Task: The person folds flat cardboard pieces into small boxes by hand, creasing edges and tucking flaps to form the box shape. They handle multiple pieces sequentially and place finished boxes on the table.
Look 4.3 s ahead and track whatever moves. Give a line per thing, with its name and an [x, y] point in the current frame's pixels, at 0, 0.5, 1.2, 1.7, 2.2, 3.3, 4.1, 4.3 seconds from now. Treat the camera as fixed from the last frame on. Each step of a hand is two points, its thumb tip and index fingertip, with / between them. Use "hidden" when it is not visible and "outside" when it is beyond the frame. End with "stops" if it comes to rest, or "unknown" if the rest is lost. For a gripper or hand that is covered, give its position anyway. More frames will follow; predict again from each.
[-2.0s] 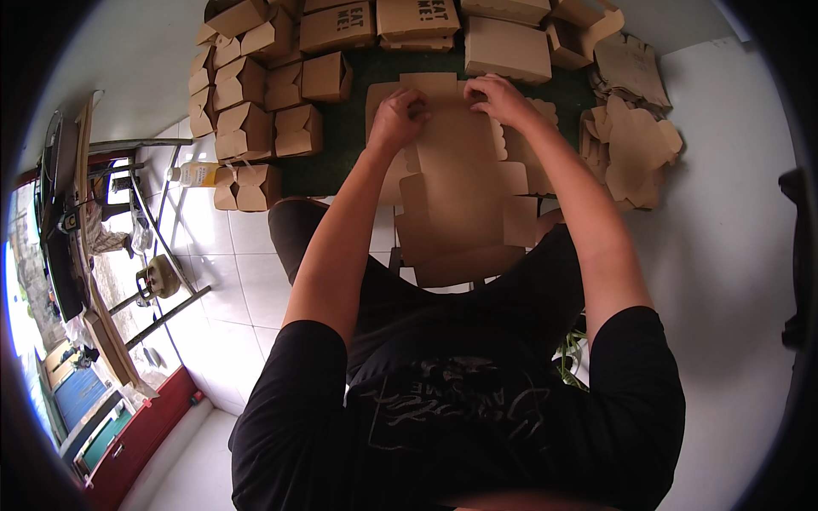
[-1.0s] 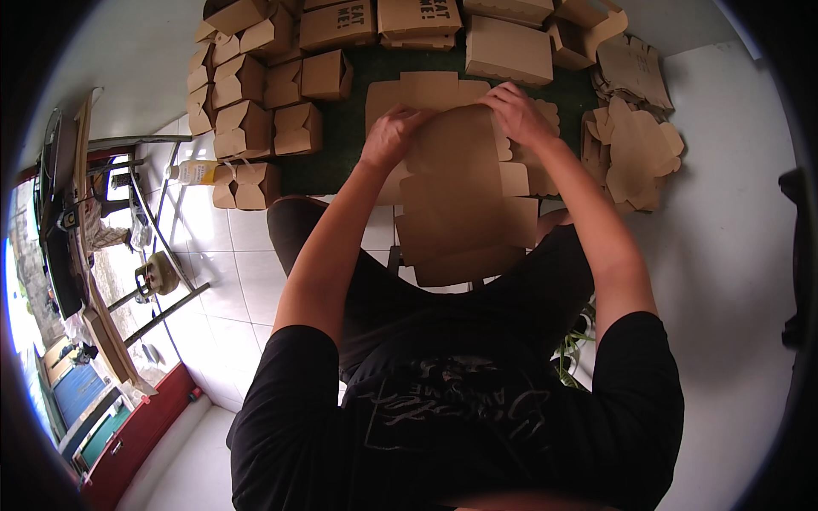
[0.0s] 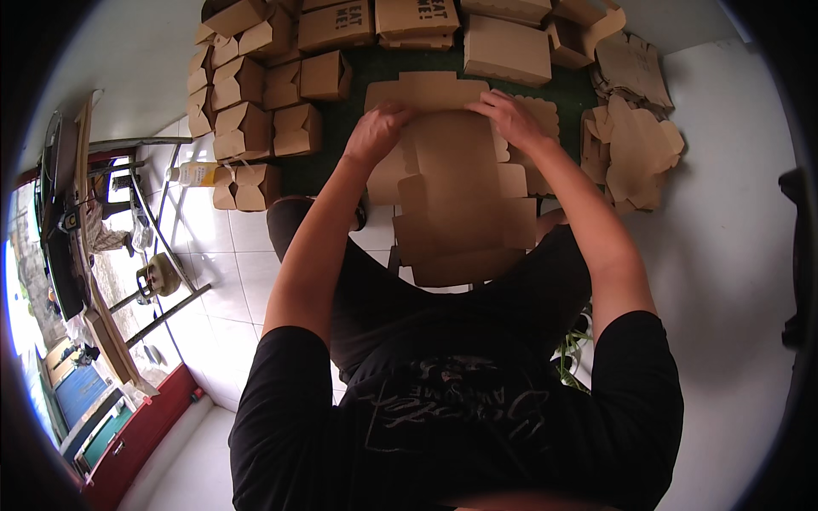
left hand: [394, 123]/[415, 109] [409, 138]/[430, 120] [444, 144]/[436, 116] [445, 146]/[441, 114] [440, 146]/[440, 114] [440, 147]/[436, 119] [430, 138]/[429, 112] [428, 141]/[428, 112]
right hand: [495, 114]/[469, 104] [494, 122]/[468, 109] [458, 139]/[458, 108] [465, 131]/[473, 112] [455, 137]/[450, 114] [485, 129]/[474, 111] [459, 128]/[447, 110] [472, 130]/[462, 110]

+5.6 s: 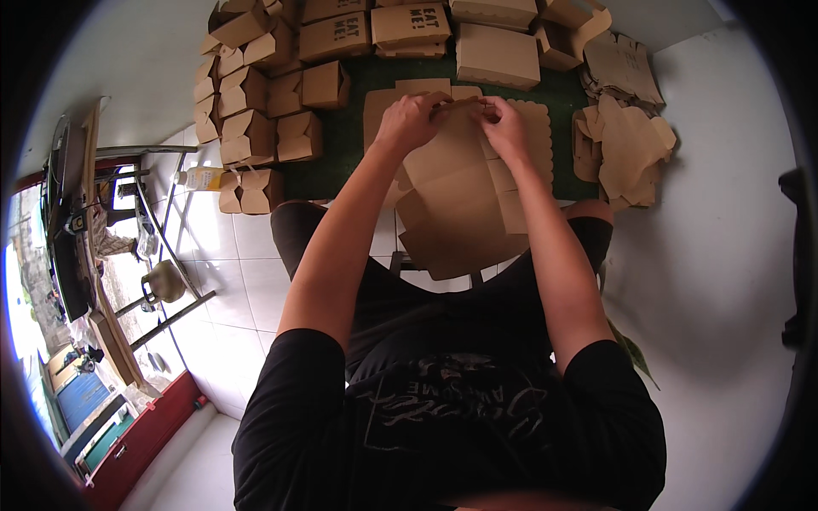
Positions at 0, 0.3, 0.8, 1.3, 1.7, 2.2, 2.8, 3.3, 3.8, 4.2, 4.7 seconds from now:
brown cardboard box blank with scalloped edges: [454, 185] [456, 180] [451, 184] [451, 185] [447, 180] [437, 180] [434, 186] [445, 194] [448, 202] [459, 208] [474, 215]
left hand: [445, 114]/[446, 102] [449, 106]/[452, 96] [439, 103]/[442, 98] [435, 111]/[442, 99] [430, 114]/[428, 73] [397, 128]/[382, 118] [449, 125]/[443, 98] [460, 127]/[461, 105] [465, 126]/[465, 104] [480, 138]/[487, 114] [482, 135]/[487, 111]
right hand: [471, 113]/[479, 102] [456, 110]/[464, 98] [447, 115]/[452, 106] [448, 114]/[453, 108] [461, 117]/[468, 112] [491, 134]/[497, 123] [482, 121]/[482, 93] [505, 124]/[500, 106] [509, 130]/[500, 115] [537, 133]/[529, 111] [529, 128]/[526, 104]

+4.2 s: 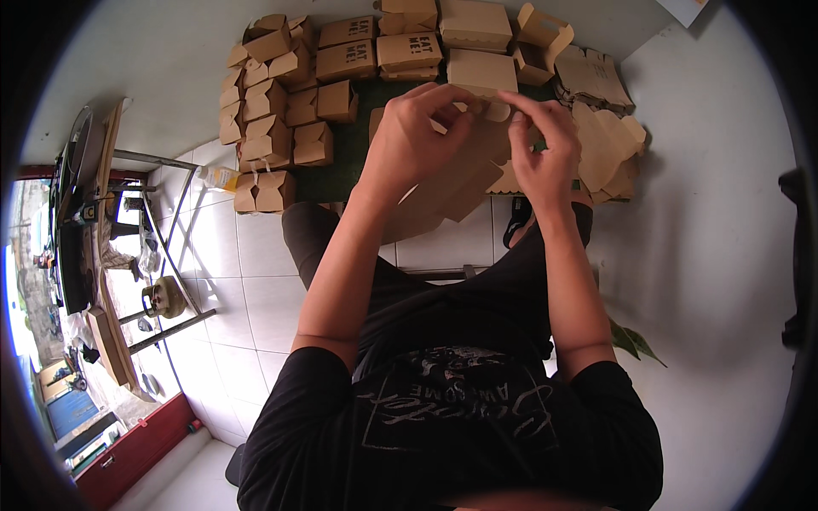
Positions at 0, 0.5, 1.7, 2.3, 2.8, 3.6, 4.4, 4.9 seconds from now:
brown cardboard box blank with scalloped edges: [454, 176] [466, 181] [470, 195] [471, 200] [474, 199] [476, 196] stops
left hand: [466, 118]/[471, 101] [468, 115]/[470, 97] [454, 141]/[450, 135] [464, 146]/[458, 142] [463, 146]/[457, 144] [463, 147]/[458, 144] [464, 148]/[461, 140] [461, 142]/[459, 137]
right hand: [510, 114]/[501, 96] [503, 109]/[499, 93] [481, 135]/[476, 115] [484, 144]/[482, 117] stops

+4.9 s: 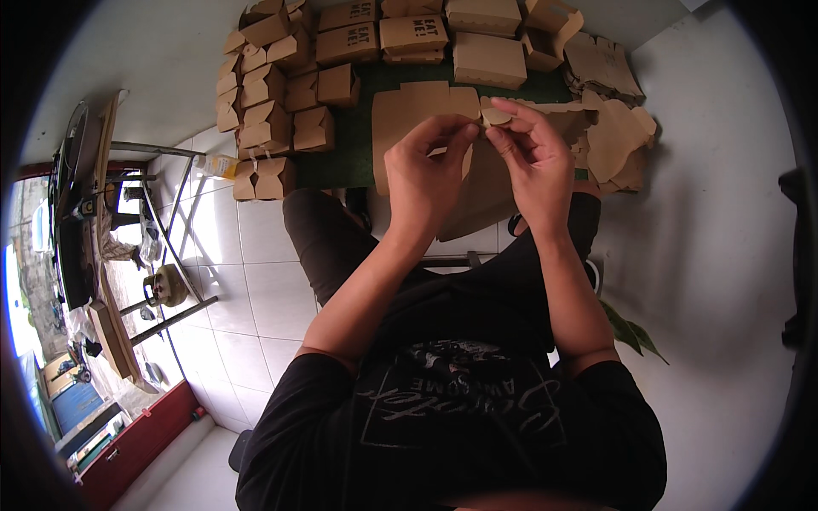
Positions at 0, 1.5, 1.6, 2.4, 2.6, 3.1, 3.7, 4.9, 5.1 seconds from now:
left hand: [469, 129]/[466, 123] [479, 141]/[478, 133] [480, 141]/[478, 133] [486, 146]/[481, 129] [482, 142]/[480, 130] [480, 139]/[479, 128] [471, 135]/[475, 113] [448, 151]/[497, 124] [436, 150]/[494, 127]
right hand: [489, 131]/[494, 100] [492, 137]/[499, 101] [493, 137]/[500, 102] [497, 136]/[505, 98] [496, 136]/[502, 101] [498, 132]/[501, 98] [479, 139]/[500, 86] [490, 139]/[502, 74] [487, 141]/[506, 74]

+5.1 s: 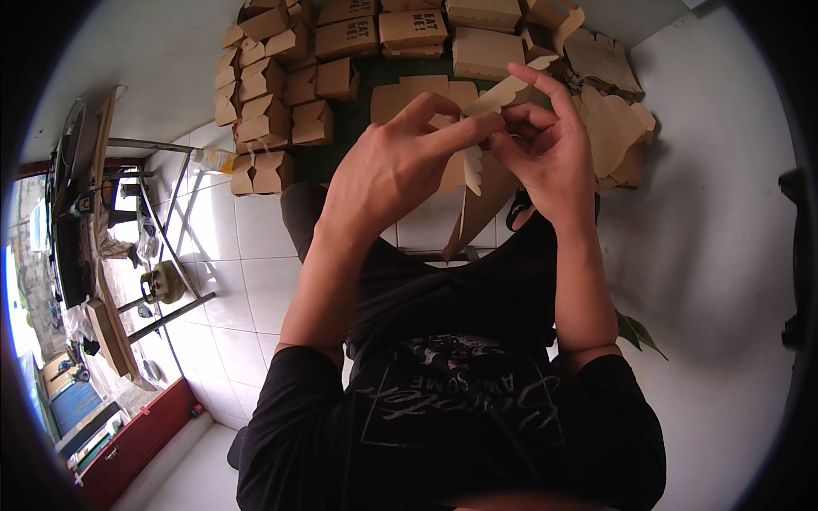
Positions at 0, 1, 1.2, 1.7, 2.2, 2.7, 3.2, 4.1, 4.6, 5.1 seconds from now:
brown cardboard box blank with scalloped edges: [491, 181] [493, 169] [491, 164] [471, 147] [462, 157] [463, 156] [468, 158] [481, 165] [472, 177] [468, 170]
left hand: [437, 142]/[496, 119] [443, 127]/[480, 122] [442, 121]/[471, 108] [423, 91]/[426, 57] [441, 102]/[427, 75] [444, 102]/[438, 80] [447, 100]/[457, 78] [467, 101]/[467, 81] [461, 98]/[460, 74] [453, 103]/[461, 82]
right hand: [489, 133]/[508, 67] [486, 123]/[525, 65] [473, 113]/[506, 55] [451, 80]/[477, 36] [450, 88]/[476, 46] [456, 91]/[458, 66] [496, 100]/[472, 56] [492, 87]/[485, 71] [492, 107]/[495, 99] [479, 90]/[476, 82]

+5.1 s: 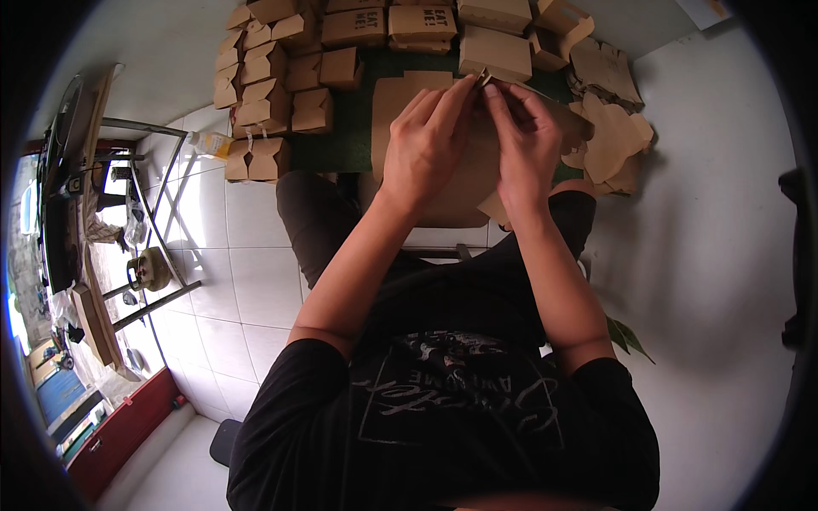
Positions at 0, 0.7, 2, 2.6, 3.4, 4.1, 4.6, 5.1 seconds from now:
brown cardboard box blank with scalloped edges: [476, 166] [473, 158] [492, 133] [498, 109] [479, 129] stops
left hand: [465, 99]/[476, 79] [464, 100]/[466, 79] [461, 94]/[450, 72] [442, 133]/[439, 108] [408, 156]/[407, 150] [405, 156]/[403, 153] [403, 153]/[403, 149] [405, 150]/[406, 145]
right hand: [492, 89]/[489, 80] [478, 88]/[477, 86] [464, 76]/[469, 72] [440, 122]/[443, 118] [416, 158]/[422, 161] [416, 155]/[421, 152] stops

